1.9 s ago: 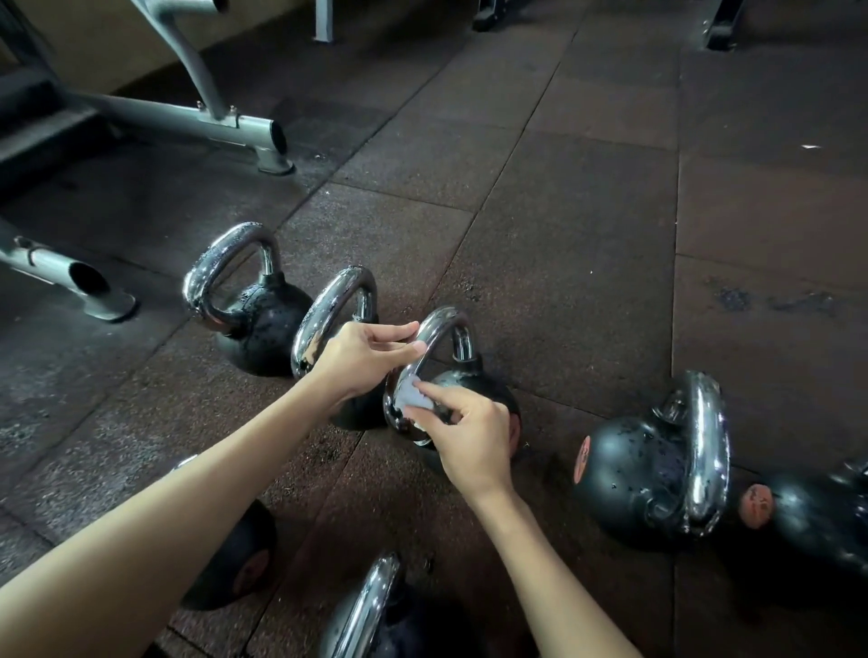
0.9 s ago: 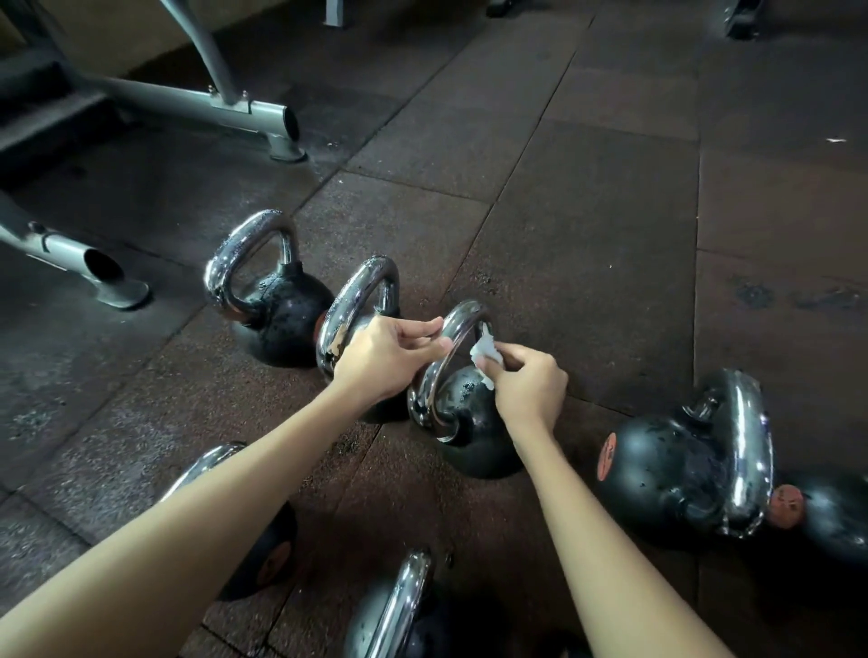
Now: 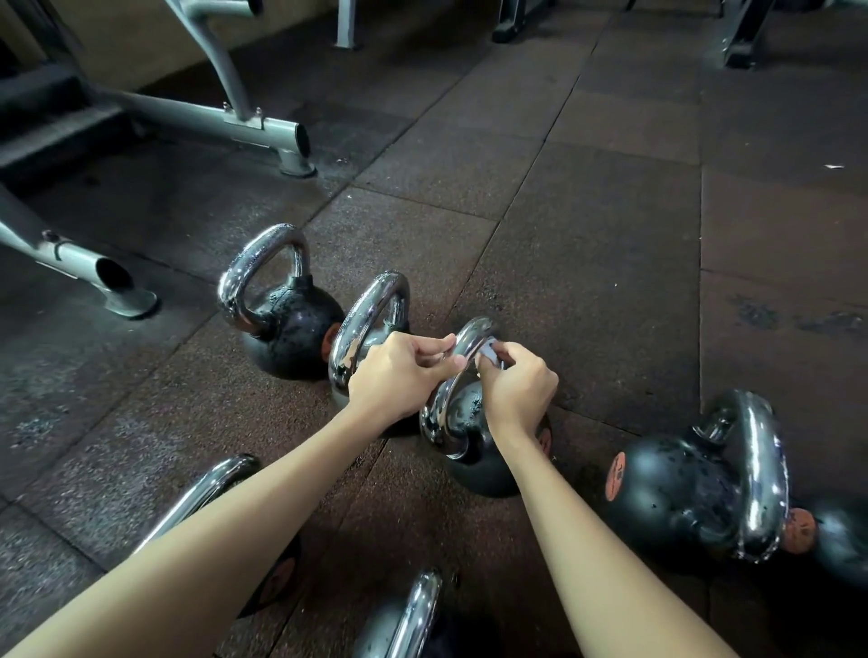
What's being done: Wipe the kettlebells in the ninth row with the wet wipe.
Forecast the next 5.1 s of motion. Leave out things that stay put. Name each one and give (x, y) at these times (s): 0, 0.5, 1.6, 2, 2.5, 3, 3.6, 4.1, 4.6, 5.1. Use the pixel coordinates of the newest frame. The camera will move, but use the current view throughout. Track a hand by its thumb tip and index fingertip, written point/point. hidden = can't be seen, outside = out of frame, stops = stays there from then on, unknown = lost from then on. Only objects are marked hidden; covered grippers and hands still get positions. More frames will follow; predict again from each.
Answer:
white wet wipe: (488, 354) (483, 374) (456, 418) (529, 399) (592, 377) (554, 341) (484, 334) (495, 368) (532, 391) (575, 383)
small black kettlebell with chrome handle: (484, 421) (490, 423) (485, 427) (509, 437) (544, 454) (530, 442) (522, 444) (532, 446) (555, 456) (562, 459)
left hand: (467, 354)/(455, 337) (477, 353)/(464, 335) (460, 358)/(449, 340) (507, 370)/(490, 340) (573, 423)/(579, 367) (556, 365)/(556, 324) (484, 344)/(484, 320) (495, 379)/(500, 357) (532, 405)/(539, 386) (569, 395)/(569, 376)
right hand: (484, 352)/(488, 352) (470, 384)/(479, 365) (449, 420)/(439, 419) (539, 414)/(537, 395) (588, 388)/(593, 369) (555, 348)/(553, 344) (490, 415)/(514, 368) (525, 420)/(540, 379) (594, 453)/(646, 379) (594, 461)/(640, 383)

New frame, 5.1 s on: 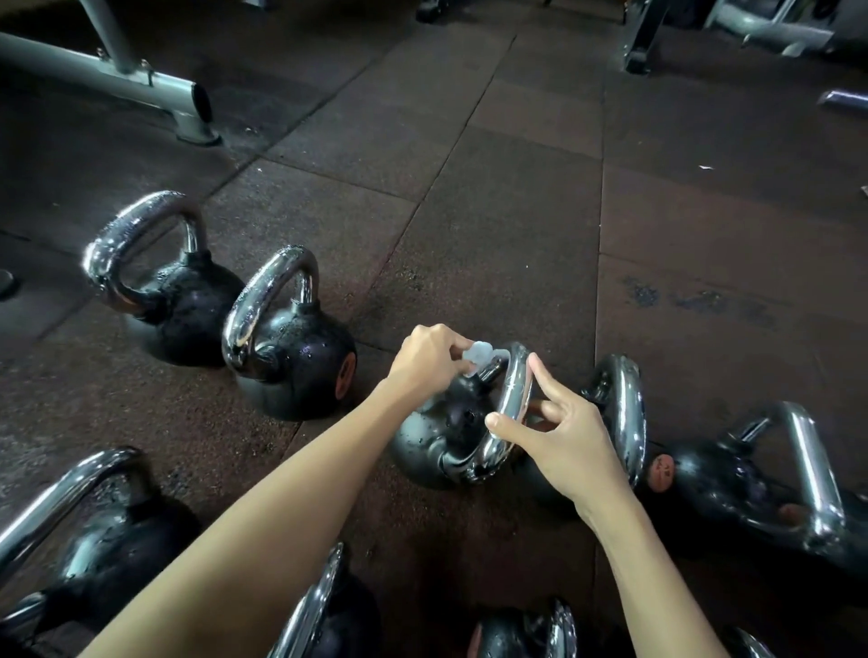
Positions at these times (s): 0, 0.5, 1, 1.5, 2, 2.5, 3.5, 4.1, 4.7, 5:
white wet wipe: (480, 355) (507, 350) (529, 345) (535, 378) (511, 425) (469, 442) (348, 344) (467, 325) (408, 275) (331, 258)
small black kettlebell with chrome handle: (458, 423) (470, 428) (473, 429) (480, 434) (480, 421) (476, 417) (426, 415) (417, 410) stops
left hand: (475, 366)/(476, 349) (505, 361)/(507, 364) (523, 355)/(528, 340) (529, 393)/(524, 374) (495, 442)/(505, 419) (461, 455)/(469, 437) (351, 366)/(354, 347) (443, 354)/(458, 331) (239, 288)/(256, 270) (215, 242)/(248, 231)
right hand: (488, 423)/(531, 350) (501, 422)/(542, 347) (510, 416)/(553, 347) (542, 421)/(564, 358) (530, 414)/(554, 352) (523, 411)/(550, 348) (426, 382)/(462, 314) (478, 347)/(478, 303) (417, 267)/(429, 248) (343, 255)/(349, 240)

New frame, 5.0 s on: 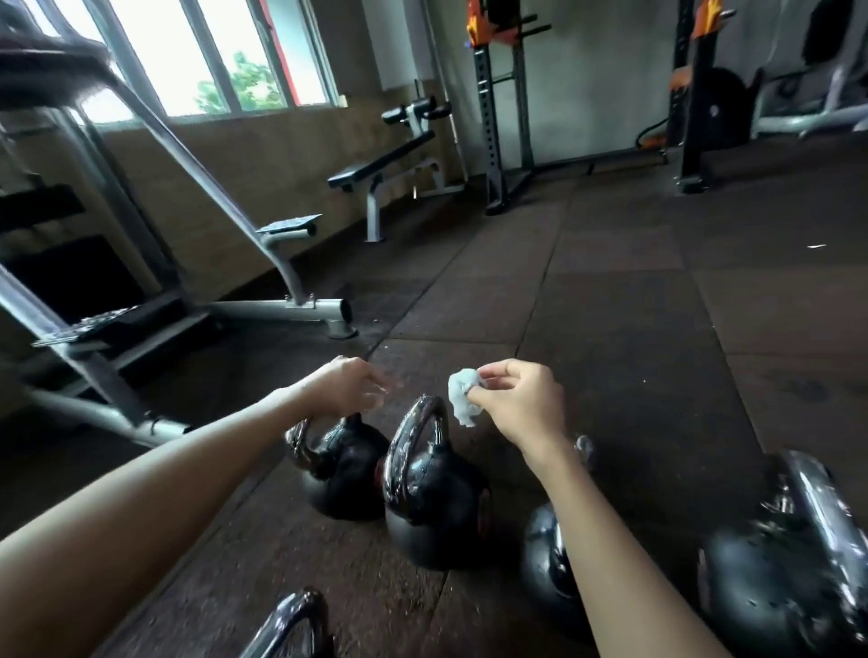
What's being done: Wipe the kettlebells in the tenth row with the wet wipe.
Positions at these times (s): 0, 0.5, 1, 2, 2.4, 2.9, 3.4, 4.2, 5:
white wet wipe: (465, 395) (414, 403) (410, 403) (398, 438) (396, 429) (389, 460) (391, 497) (454, 403) (414, 405)
medium black kettlebell with chrome handle: (434, 491) (434, 491) (430, 489) (421, 490) (431, 482) (430, 477) (419, 482) (415, 495) (419, 503)
left hand: (375, 401)/(396, 389) (422, 415)/(440, 399) (422, 418)/(440, 397) (414, 412)/(433, 401) (423, 395)/(441, 380) (429, 390)/(446, 371) (419, 402)/(437, 382) (420, 449)/(422, 394) (393, 512)/(389, 434)
right hand: (474, 391)/(477, 378) (419, 400)/(419, 386) (409, 406)/(408, 389) (392, 448)/(403, 420) (400, 439)/(399, 416) (397, 457)/(400, 452) (406, 501)/(391, 489) (450, 409)/(456, 387) (412, 404)/(414, 390)

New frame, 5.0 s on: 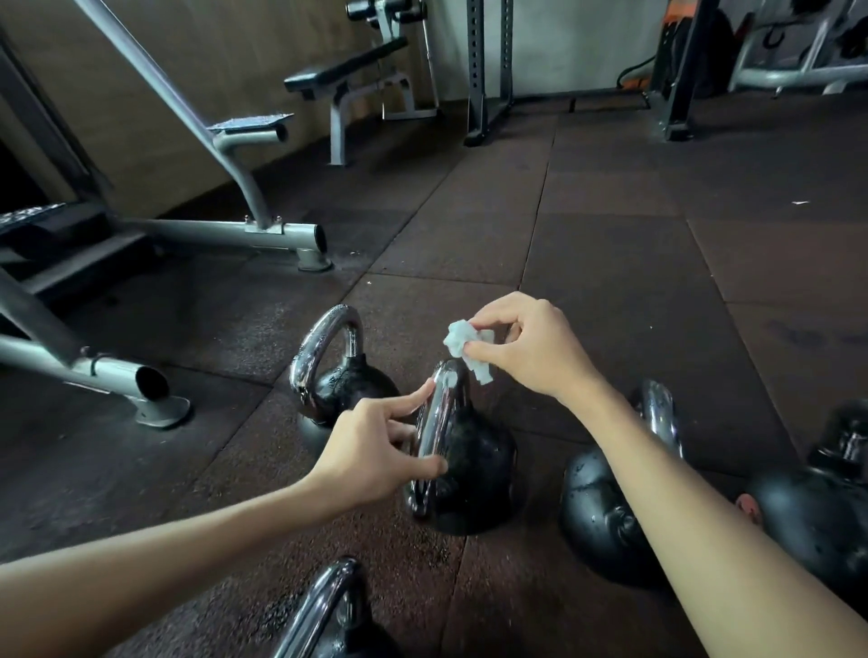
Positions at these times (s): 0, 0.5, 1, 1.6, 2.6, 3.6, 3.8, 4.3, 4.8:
white wet wipe: (468, 345) (446, 376) (448, 388) (464, 406) (453, 381) (425, 454) (425, 485) (438, 484) (495, 362)
medium black kettlebell with chrome handle: (461, 454) (452, 473) (448, 479) (446, 474) (444, 463) (445, 449) (445, 447) (451, 446) (463, 443)
left hand: (449, 469)/(435, 379) (439, 524)/(425, 420) (432, 538)/(418, 431) (430, 513)/(416, 417) (425, 467)/(419, 391) (426, 426)/(425, 374) (424, 428)/(418, 375) (431, 425)/(421, 371) (465, 397)/(458, 345)
right hand: (466, 344)/(467, 327) (440, 376)/(443, 360) (449, 389)/(443, 389) (458, 414)/(463, 399) (455, 388)/(458, 362) (420, 457)/(427, 438) (424, 494)/(428, 474) (441, 497)/(439, 472) (492, 368)/(504, 347)

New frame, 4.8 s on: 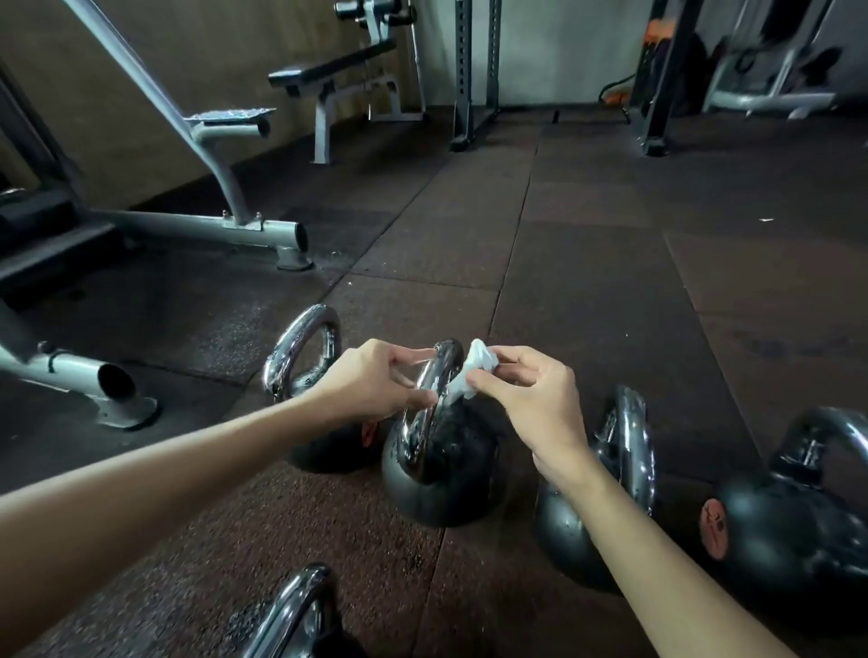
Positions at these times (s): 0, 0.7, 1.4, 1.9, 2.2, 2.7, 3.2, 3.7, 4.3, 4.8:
white wet wipe: (473, 366) (384, 342) (429, 374) (490, 381) (508, 373) (518, 377) (536, 353) (528, 370) (538, 410) (522, 466)
medium black kettlebell with chrome handle: (439, 448) (415, 450) (427, 447) (463, 449) (474, 450) (469, 452) (477, 450) (467, 453) (477, 455) (480, 449)
left hand: (442, 402)/(437, 348) (381, 348)/(388, 321) (426, 384)/(428, 359) (488, 392)/(484, 379) (508, 384)/(497, 368) (510, 387)/(510, 364) (528, 356)/(528, 344) (516, 378)/(518, 360) (523, 433)/(523, 406) (502, 485)/(507, 458)
right hand: (470, 373)/(482, 352) (403, 357)/(437, 326) (452, 439)/(472, 361) (508, 449)/(528, 368) (537, 414)/(552, 370) (529, 420)/(546, 372) (546, 425)/(552, 376) (525, 414)/(536, 366) (540, 415)/(551, 370) (542, 416)/(552, 370)

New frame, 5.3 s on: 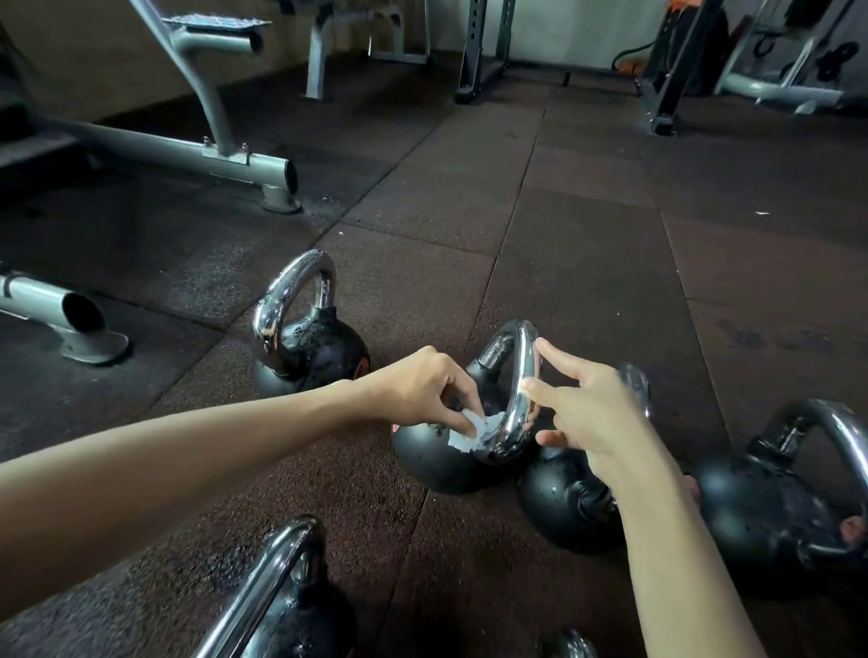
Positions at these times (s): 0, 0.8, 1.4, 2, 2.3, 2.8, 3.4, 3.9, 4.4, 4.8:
white wet wipe: (475, 431) (495, 442) (505, 434) (508, 415) (503, 401) (507, 387) (510, 358) (504, 363) (438, 334) (356, 313)
medium black kettlebell with chrome handle: (464, 414) (472, 418) (471, 423) (469, 423) (467, 422) (462, 423) (467, 424) (462, 424) (452, 420) (412, 413)
left hand: (474, 432)/(481, 415) (480, 441)/(496, 423) (505, 436)/(516, 434) (513, 421)/(517, 434) (501, 407)/(509, 404) (503, 390)/(509, 394) (516, 356)/(510, 358) (508, 357)/(493, 355) (444, 335)/(422, 334) (358, 322)/(337, 319)
right hand: (523, 378)/(541, 330) (551, 390)/(563, 343) (545, 398)/(558, 348) (534, 396)/(558, 348) (527, 395)/(552, 345) (523, 400)/(546, 361) (532, 409)/(549, 370) (517, 406)/(542, 370) (497, 387)/(532, 348) (411, 348)/(434, 368)

